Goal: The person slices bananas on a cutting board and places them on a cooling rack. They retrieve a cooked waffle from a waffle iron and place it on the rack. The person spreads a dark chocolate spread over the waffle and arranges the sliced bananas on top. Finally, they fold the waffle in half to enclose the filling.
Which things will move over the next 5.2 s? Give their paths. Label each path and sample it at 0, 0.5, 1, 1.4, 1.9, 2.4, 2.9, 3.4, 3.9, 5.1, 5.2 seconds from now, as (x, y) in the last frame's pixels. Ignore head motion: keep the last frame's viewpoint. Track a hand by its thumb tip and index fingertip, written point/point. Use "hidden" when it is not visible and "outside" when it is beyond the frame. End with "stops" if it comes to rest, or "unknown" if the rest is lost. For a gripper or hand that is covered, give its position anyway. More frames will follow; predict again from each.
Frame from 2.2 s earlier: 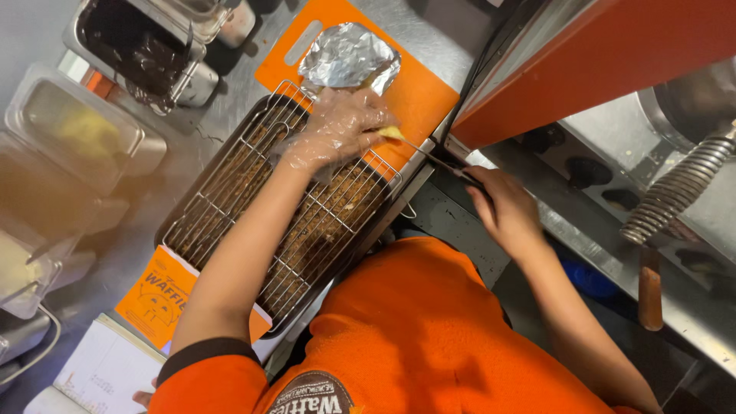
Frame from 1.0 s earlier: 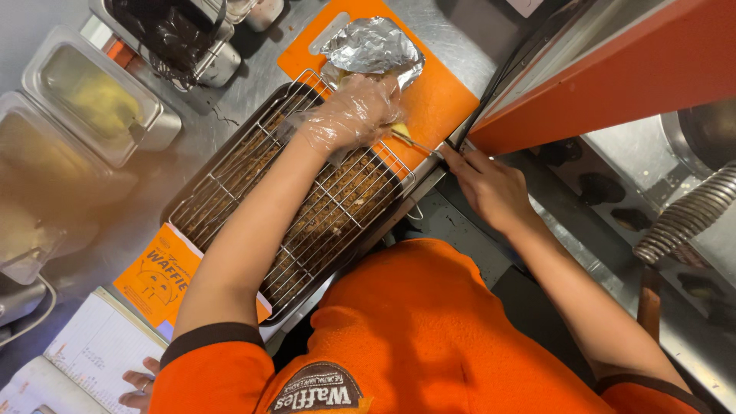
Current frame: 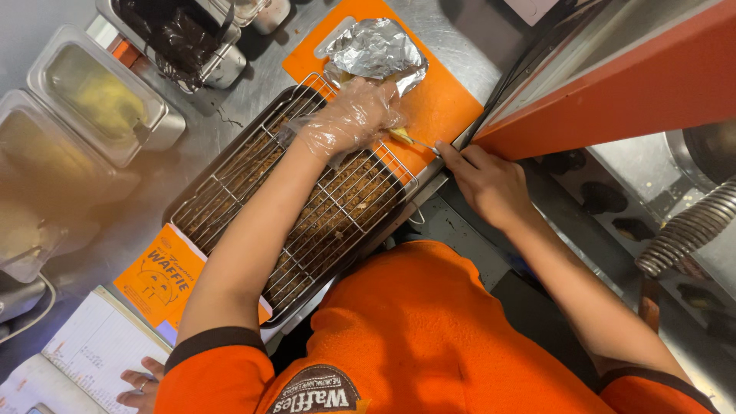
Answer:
black-handled knife: (432, 149) (449, 164) (441, 151) (431, 149) (448, 152) (436, 147) (442, 154) (443, 146) (431, 145) stops
right hand: (457, 172)/(441, 144) (476, 189)/(462, 161) (466, 173)/(451, 146) (457, 171)/(441, 146) (478, 180)/(463, 151) (463, 171)/(444, 144) (466, 178)/(450, 150) (469, 171)/(452, 142) (453, 167)/(438, 142) stops

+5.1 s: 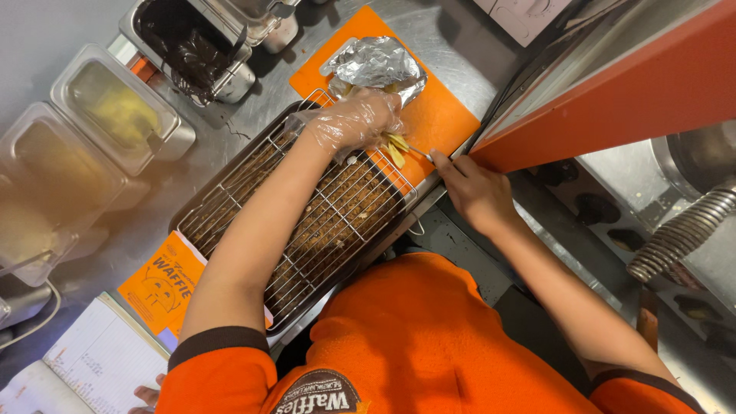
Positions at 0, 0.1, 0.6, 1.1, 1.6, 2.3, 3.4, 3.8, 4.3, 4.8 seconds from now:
black-handled knife: (427, 156) (429, 159) (443, 165) (427, 154) (448, 169) (434, 153) (445, 160) (439, 156) (434, 152) (428, 156)
right hand: (446, 177)/(433, 153) (449, 179)/(436, 156) (464, 188)/(453, 160) (449, 176)/(435, 150) (474, 196)/(459, 168) (457, 175)/(441, 150) (467, 183)/(453, 156) (463, 178)/(447, 154) (458, 176)/(442, 150) (453, 179)/(436, 154)

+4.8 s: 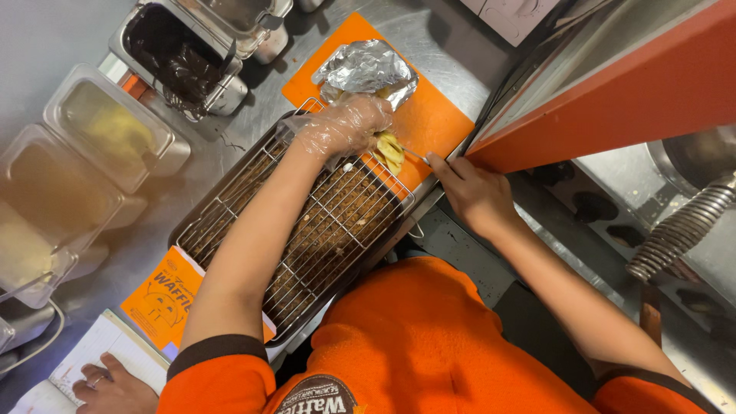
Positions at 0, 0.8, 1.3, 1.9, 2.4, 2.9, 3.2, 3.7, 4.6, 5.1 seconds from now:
black-handled knife: (423, 159) (426, 156) (446, 171) (429, 155) (450, 168) (449, 155) (455, 157) (453, 158) (460, 170) (455, 165)
peeled banana, sliced: (389, 149) (389, 151) (390, 151) (390, 151) (390, 151) (397, 141) (409, 145) (410, 143) (411, 150) (415, 150)
left hand: (374, 144)/(390, 135) (378, 142)/(390, 132) (377, 146)/(387, 127) (378, 147)/(387, 128) (379, 146)/(389, 127) (387, 135)/(397, 112) (418, 138)/(408, 128) (405, 144)/(399, 141) (415, 129)/(413, 127) (421, 126)/(416, 123)
right hand: (449, 180)/(431, 157) (451, 177)/(434, 152) (475, 197)/(459, 169) (454, 176)/(437, 152) (473, 196)/(461, 168) (460, 183)/(463, 157) (466, 185)/(470, 157) (460, 187)/(464, 156) (473, 201)/(471, 171) (466, 197)/(466, 169)

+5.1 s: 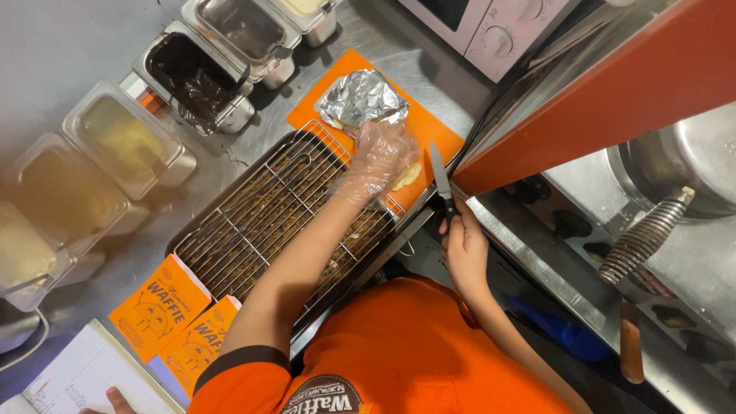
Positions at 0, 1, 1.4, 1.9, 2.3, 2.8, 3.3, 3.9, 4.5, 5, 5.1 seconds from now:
black-handled knife: (444, 190) (413, 120) (413, 137) (415, 139) (418, 140) (431, 162) (430, 169) (421, 160) (370, 96) (387, 106) (392, 113)
peeled banana, sliced: (407, 175) (392, 163) stops
crumpled aluminium foil: (361, 101) (370, 95) (371, 90) (367, 98) (345, 76) (339, 79) (339, 79) (339, 89) (330, 80) stops
small bunch of banana slices: hidden (367, 117) (372, 114) (375, 121) (356, 89) (369, 131) (369, 145) stops
single banana slice: hidden hidden hidden hidden hidden hidden hidden (363, 100) (348, 97) (351, 95) (353, 91)
left hand: (413, 154)/(408, 150) (359, 102)/(356, 100) (363, 128)/(371, 95) (376, 134)/(377, 100) (358, 97)/(352, 79) (386, 118)/(373, 116) (371, 135)/(369, 132) (352, 114)/(346, 119) (346, 128)/(350, 121) (338, 117)/(333, 109) (338, 118)/(334, 106)
right hand: (455, 219)/(454, 193) (424, 138)/(413, 121) (427, 157)/(419, 141) (427, 155)/(421, 140) (431, 162)/(426, 144) (445, 188)/(439, 167) (444, 193)/(442, 171) (435, 184)/(434, 164) (388, 109)/(379, 92) (401, 121)/(397, 101) (404, 131)/(402, 111)

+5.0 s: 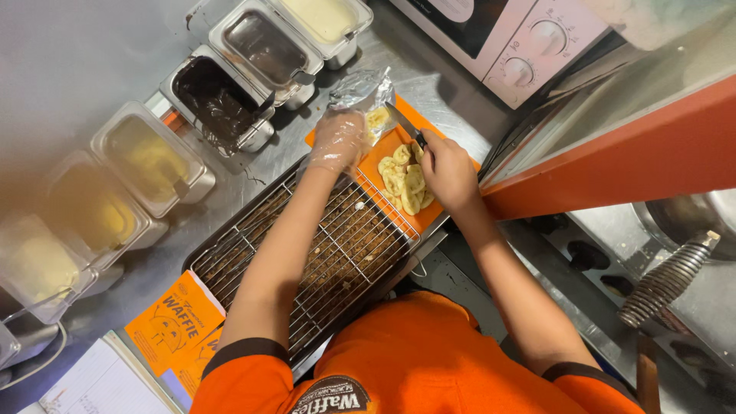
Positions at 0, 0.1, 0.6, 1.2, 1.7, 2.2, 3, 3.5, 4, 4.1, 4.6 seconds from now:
black-handled knife: (414, 132) (419, 139) (420, 159) (445, 181) (451, 182) (444, 164) (497, 261) hidden hidden hidden hidden
crumpled aluminium foil: (362, 102) (363, 101) (379, 104) (383, 108) (383, 108) (381, 111) outside outside outside outside hidden
single banana slice: (376, 118) (378, 115) (389, 119) (422, 153) (413, 146) hidden hidden hidden hidden hidden hidden
left hand: (362, 138)/(358, 131) (363, 140)/(360, 127) (392, 124)/(385, 118) (413, 155)/(407, 151) (369, 116)/(363, 125) (376, 99)/(353, 93) outside outside outside outside outside
right hand: (426, 147)/(423, 128) (429, 157)/(428, 138) (430, 182)/(430, 158) (451, 202)/(455, 181) (464, 211)/(464, 186) (458, 198)/(455, 171) (496, 285)/(495, 259) (563, 388)/(549, 387) (590, 353)/(576, 348) (596, 346)/(582, 341) (419, 243)/(411, 224)

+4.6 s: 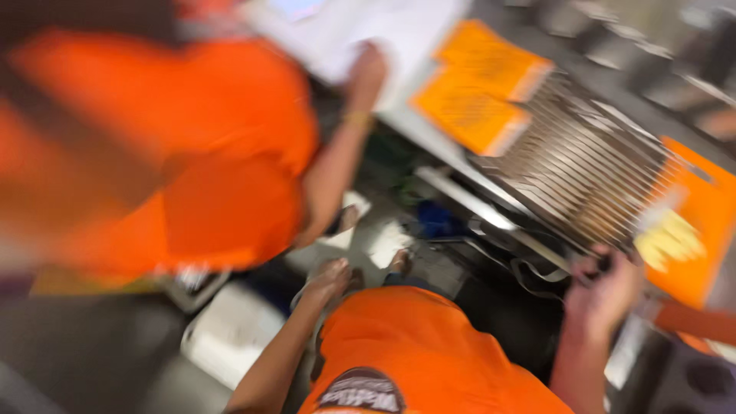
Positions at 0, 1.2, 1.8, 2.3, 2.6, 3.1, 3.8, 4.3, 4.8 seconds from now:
left hand: (352, 260)/(349, 261) (698, 125)/(698, 135) outside/(729, 211) outside outside outside outside outside outside
right hand: (620, 252)/(634, 239) (649, 92)/(665, 79) outside outside outside outside outside outside outside

